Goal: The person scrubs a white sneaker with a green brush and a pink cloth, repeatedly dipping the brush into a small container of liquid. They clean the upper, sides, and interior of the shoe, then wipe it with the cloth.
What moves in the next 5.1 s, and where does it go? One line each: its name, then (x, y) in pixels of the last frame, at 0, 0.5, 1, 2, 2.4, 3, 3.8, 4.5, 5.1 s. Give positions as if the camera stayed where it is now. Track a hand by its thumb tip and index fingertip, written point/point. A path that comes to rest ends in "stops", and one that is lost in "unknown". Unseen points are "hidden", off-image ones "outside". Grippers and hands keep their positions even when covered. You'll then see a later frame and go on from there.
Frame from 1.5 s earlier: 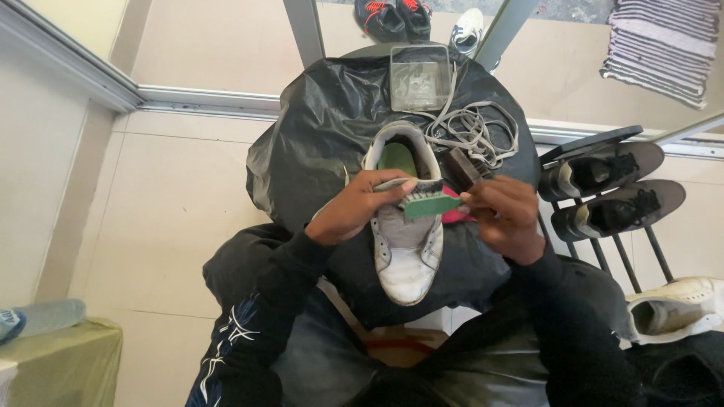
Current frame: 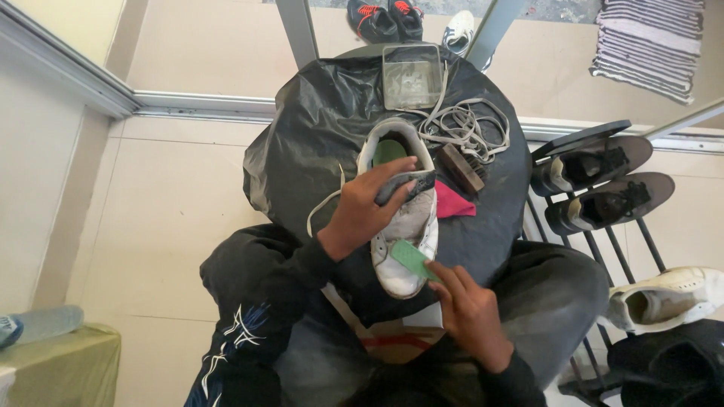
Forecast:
white sneaker with green insole: (403, 209) (405, 223) (409, 233) (407, 223) (411, 217) (410, 212) stops
green scrub brush: (415, 261) (418, 279) (418, 285) (421, 292) (420, 292) (425, 285) (424, 286) (427, 258) (418, 266)
left hand: (412, 187)/(414, 161) (444, 238)/(447, 207) (439, 241)/(445, 216) (432, 223)/(439, 199) (434, 216)/(441, 196) (433, 212)/(441, 198) (435, 213)/(441, 192) (426, 210)/(435, 193) (406, 209)/(429, 202)
right hand: (432, 288)/(428, 264) (429, 305)/(424, 280) (422, 315)/(419, 292) (425, 319)/(423, 304) (428, 318)/(422, 305) (430, 317)/(429, 292) (423, 310)/(424, 292) (426, 289)/(426, 270) (420, 292)/(421, 273)

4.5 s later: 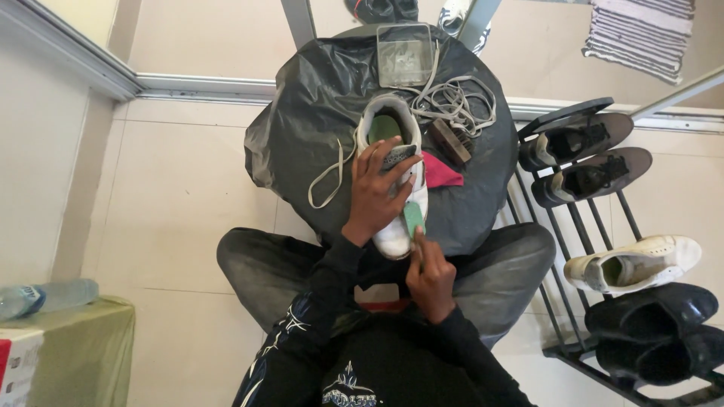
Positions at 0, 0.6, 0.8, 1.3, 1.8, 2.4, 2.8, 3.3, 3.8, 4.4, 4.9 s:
white sneaker with green insole: (393, 176) (392, 178) (381, 167) (368, 139) (363, 138) (365, 140) stops
green scrub brush: (414, 222) (405, 228) (398, 215) (385, 183) (390, 184) (386, 191) (386, 197) (392, 186) (388, 202) (384, 211) (388, 199)
left hand: (412, 176)/(419, 160) (394, 176)/(413, 168) (379, 161)/(396, 151) (365, 127)/(385, 115) (384, 138)/(383, 114) (384, 138)/(384, 117) stops
right hand: (413, 249)/(413, 233) (408, 251)/(408, 234) (401, 240)/(401, 221) (392, 206)/(389, 186) (392, 209)/(391, 190) (387, 219)/(386, 198) (392, 224)/(391, 203) (393, 212)/(395, 192) (387, 228)/(388, 209) (385, 237)/(386, 218) (389, 222)/(392, 205)

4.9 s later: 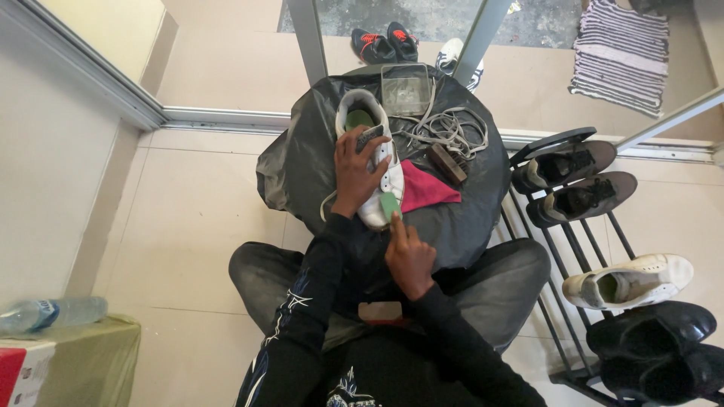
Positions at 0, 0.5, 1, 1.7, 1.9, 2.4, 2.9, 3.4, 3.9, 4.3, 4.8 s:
green scrub brush: (391, 209) (388, 201) (384, 214) (400, 198) (389, 222) (401, 203) (382, 214) (385, 216) (398, 193) (398, 197) (399, 186)
right hand: (392, 231)/(394, 215) (390, 226)/(391, 205) (387, 239)/(387, 220) (401, 219)/(402, 201) (391, 246)/(390, 229) (401, 224)/(402, 208) (388, 237)/(385, 218) (392, 241)/(388, 221) (400, 218)/(402, 197) (400, 221)/(401, 201) (400, 205)/(401, 189)

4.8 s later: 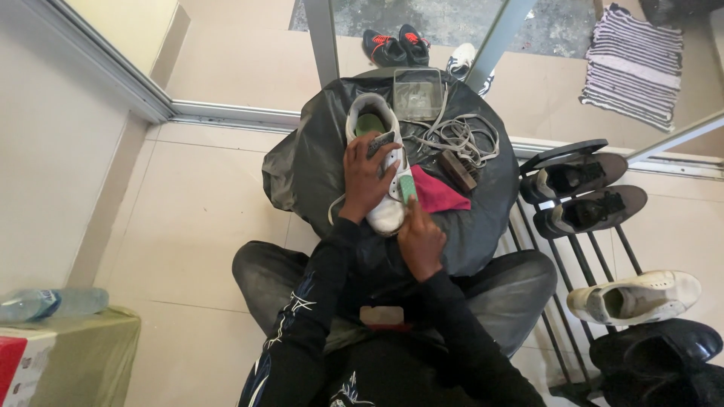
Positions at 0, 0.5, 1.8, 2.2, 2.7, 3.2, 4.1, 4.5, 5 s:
green scrub brush: (408, 192) (412, 178) (398, 226) (399, 224) (406, 213) (403, 208) (389, 219) (390, 220) (394, 227)
right hand: (408, 212)/(410, 196) (411, 199)/(413, 185) (398, 252)/(399, 234) (399, 250)/(400, 232) (405, 238)/(406, 222) (404, 233)/(404, 214) (394, 246)/(391, 226) (399, 249)/(393, 226) (404, 253)/(397, 230)

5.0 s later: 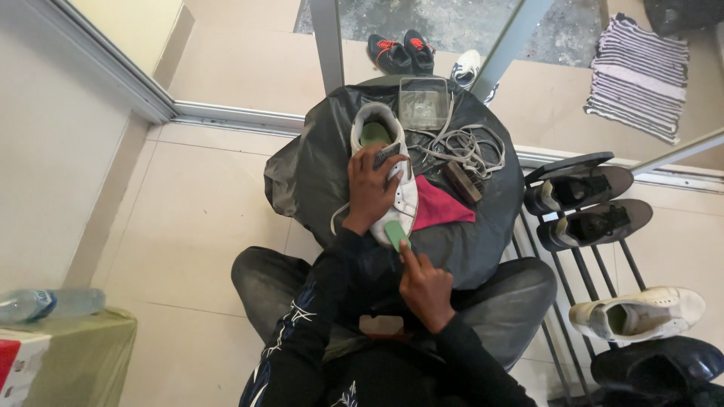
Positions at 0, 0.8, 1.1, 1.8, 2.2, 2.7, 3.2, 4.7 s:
green scrub brush: (398, 237) (404, 234) (396, 235) (390, 243) (404, 237) (417, 216) (395, 235) (406, 223)
right hand: (408, 264)/(400, 241) (413, 258)/(408, 239) (403, 261)/(397, 242) (400, 269)/(393, 253) (410, 260)/(406, 243) (417, 240)/(417, 222) (403, 263)/(397, 241) (414, 244)/(407, 227)

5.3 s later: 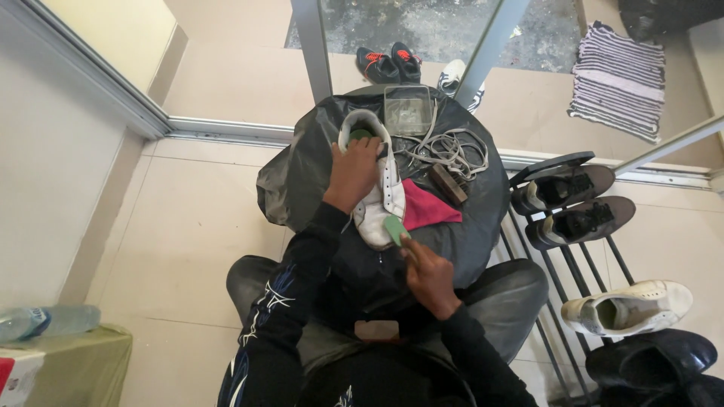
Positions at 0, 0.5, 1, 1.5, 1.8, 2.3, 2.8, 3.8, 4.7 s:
white sneaker with green insole: (376, 180) (373, 178) (374, 178) (373, 172) (372, 168) (370, 170) (366, 189) (369, 196) (373, 197)
green scrub brush: (398, 232) (445, 172) (411, 105) (409, 107) (411, 102) (420, 95) (431, 126) (392, 205) (389, 216)
left hand: (375, 158)/(381, 141) (357, 154)/(352, 126) (375, 152)/(380, 140) (371, 163)/(372, 144) (371, 174)/(382, 152) (375, 178)/(384, 166) (379, 178)/(380, 188) (377, 166)/(384, 169) (379, 162)/(385, 167)
right hand: (403, 253)/(398, 238) (445, 189)/(446, 174) (418, 114)/(421, 108) (416, 119)/(420, 111) (415, 112)/(421, 101) (423, 108)/(430, 96) (437, 144)/(442, 122) (414, 205)/(412, 212) (405, 216)/(404, 220)

